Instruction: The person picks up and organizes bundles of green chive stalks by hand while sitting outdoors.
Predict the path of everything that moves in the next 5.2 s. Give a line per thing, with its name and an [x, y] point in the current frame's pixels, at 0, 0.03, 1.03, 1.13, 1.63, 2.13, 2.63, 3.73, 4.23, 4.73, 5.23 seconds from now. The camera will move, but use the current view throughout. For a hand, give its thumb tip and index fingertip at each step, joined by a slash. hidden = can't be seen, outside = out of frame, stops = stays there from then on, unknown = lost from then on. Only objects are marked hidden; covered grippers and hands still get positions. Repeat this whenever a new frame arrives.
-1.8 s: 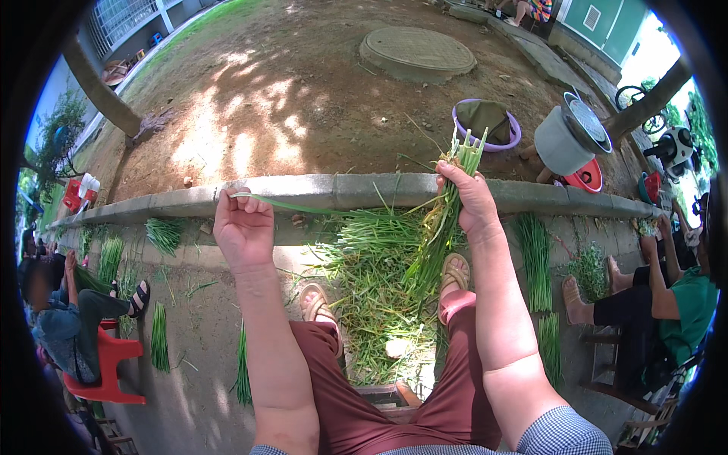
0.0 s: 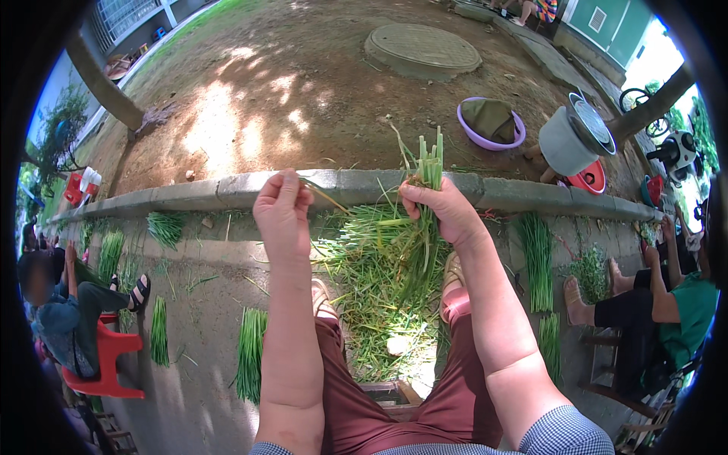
bundle of green chives: [424, 220] [428, 220] [430, 222] [431, 222] [442, 218] [439, 216] [424, 217] [445, 218] [422, 224] [427, 222] [438, 223]
left hand: [290, 172]/[291, 174] [283, 172]/[284, 174] [408, 225]/[410, 216] [404, 220]/[405, 214] [342, 188]/[348, 191] [382, 230]/[375, 229] [369, 184]/[374, 181] [335, 201]/[336, 201] [394, 198]/[393, 186] [349, 180]/[354, 184] [338, 201]/[340, 197]
right hand: [404, 186]/[406, 191] [406, 185]/[407, 189] [421, 173]/[418, 181] [420, 173]/[417, 180] [442, 161]/[436, 169] [436, 162]/[434, 170] [396, 205]/[401, 212] [440, 164]/[436, 172] [400, 187]/[398, 202] [405, 186]/[405, 196] [447, 152]/[428, 178]

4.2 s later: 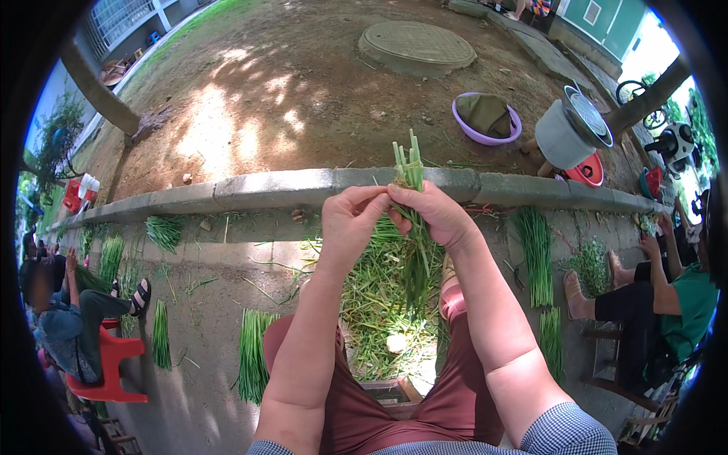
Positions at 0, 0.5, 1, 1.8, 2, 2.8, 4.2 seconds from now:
bundle of green chives: [415, 222] [420, 219] [432, 220] [417, 217] [420, 219] [442, 217] [425, 222]
left hand: [387, 196]/[386, 184] [341, 179]/[346, 183] [331, 201]/[333, 197] [407, 217]/[402, 220] [391, 206]/[390, 212] [327, 211]/[324, 218] [309, 176]/[314, 182]
right hand: [392, 185]/[391, 200] [397, 184]/[398, 194] [439, 149]/[421, 175] [417, 155]/[408, 179] [420, 155]/[412, 179] [458, 144]/[447, 162] [417, 165]/[408, 174]

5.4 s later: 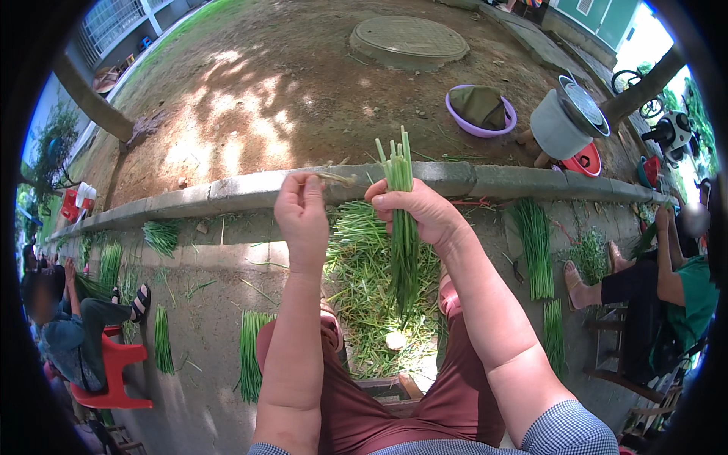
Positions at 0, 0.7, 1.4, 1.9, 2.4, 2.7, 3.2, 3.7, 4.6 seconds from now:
bundle of green chives: [404, 222] [436, 213] [422, 211] [422, 210] [442, 209] [443, 218] [434, 222] [441, 214] [410, 222]
left hand: [313, 175]/[320, 180] [335, 231]/[338, 226] [400, 229]/[399, 220] [360, 211]/[363, 215] [272, 188]/[273, 194] [377, 233]/[368, 238] [410, 233]/[416, 229] [357, 219]/[355, 220] [377, 212]/[375, 219]
right hand: [375, 199]/[372, 195] [445, 157]/[432, 153] [419, 156]/[407, 160] [433, 148]/[422, 150] [456, 142]/[447, 144] [457, 154]/[441, 158] [441, 157]/[423, 160] [450, 149]/[437, 154] [405, 160]/[399, 172]

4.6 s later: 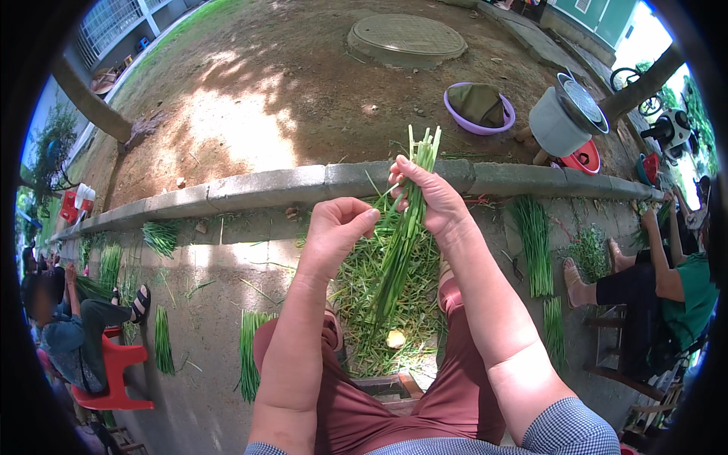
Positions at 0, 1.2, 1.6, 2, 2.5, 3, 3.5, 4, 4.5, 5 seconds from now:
bundle of green chives: [409, 220] [417, 213] [409, 215] [395, 214] [402, 219] [406, 221] [405, 219] [429, 214] [415, 220] [409, 220]
left hand: [377, 210]/[375, 216] [327, 233]/[326, 236] [414, 232]/[389, 198] [406, 223]/[412, 223] [418, 235]/[412, 216] [399, 211]/[391, 192] [372, 200]/[373, 202] [317, 186]/[319, 204] [405, 222]/[400, 198] [371, 201]/[374, 201]
right hand: [404, 157]/[399, 169] [420, 146]/[414, 159] [410, 151]/[407, 165] [423, 142]/[397, 158] [409, 153]/[403, 160] [404, 157]/[402, 160] [402, 159]/[400, 169] [432, 142]/[428, 156] [408, 155]/[400, 169] [398, 159]/[392, 176]

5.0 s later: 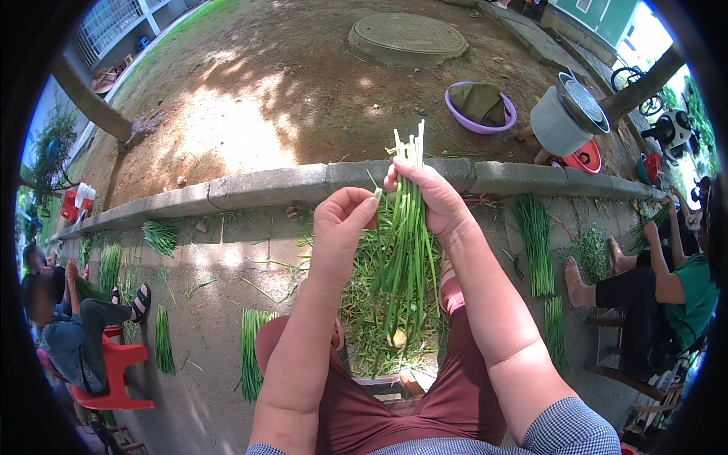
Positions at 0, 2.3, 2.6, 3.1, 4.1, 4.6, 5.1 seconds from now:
left hand: [372, 200]/[374, 200] [387, 202]/[383, 192] [378, 203]/[376, 206] [326, 190]/[327, 195] [399, 227]/[399, 213] [382, 215]/[381, 211] [370, 203]/[369, 203]
right hand: [399, 158]/[393, 176] [400, 157]/[396, 172] [390, 164]/[388, 178] [414, 148]/[406, 163] [414, 147]/[406, 161] [407, 152]/[404, 164] [404, 157]/[402, 167]

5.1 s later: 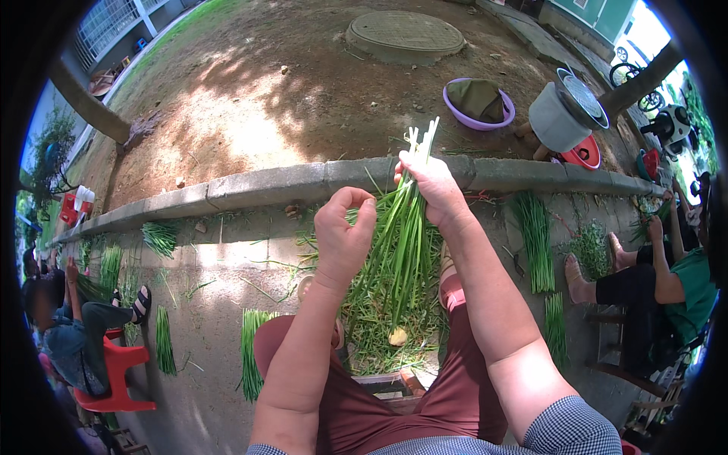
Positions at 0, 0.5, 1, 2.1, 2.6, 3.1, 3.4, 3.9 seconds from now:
bundle of green chives: [408, 208] [424, 200] [420, 202] [357, 202] [342, 195] [323, 191] [328, 204] [338, 216]
left hand: [368, 201]/[367, 201] [332, 203]/[329, 208] [349, 187]/[344, 177] [350, 213]/[348, 202] [345, 210]/[339, 203] [333, 199]/[328, 199] [325, 208]/[323, 199] [341, 216]/[341, 210]
right hand: [402, 154]/[400, 165] [435, 139]/[430, 147] [427, 138]/[417, 151] [381, 184]/[357, 179] [382, 181]/[378, 185] [427, 156]/[429, 160] [370, 241]/[378, 234] [372, 187]/[369, 186]

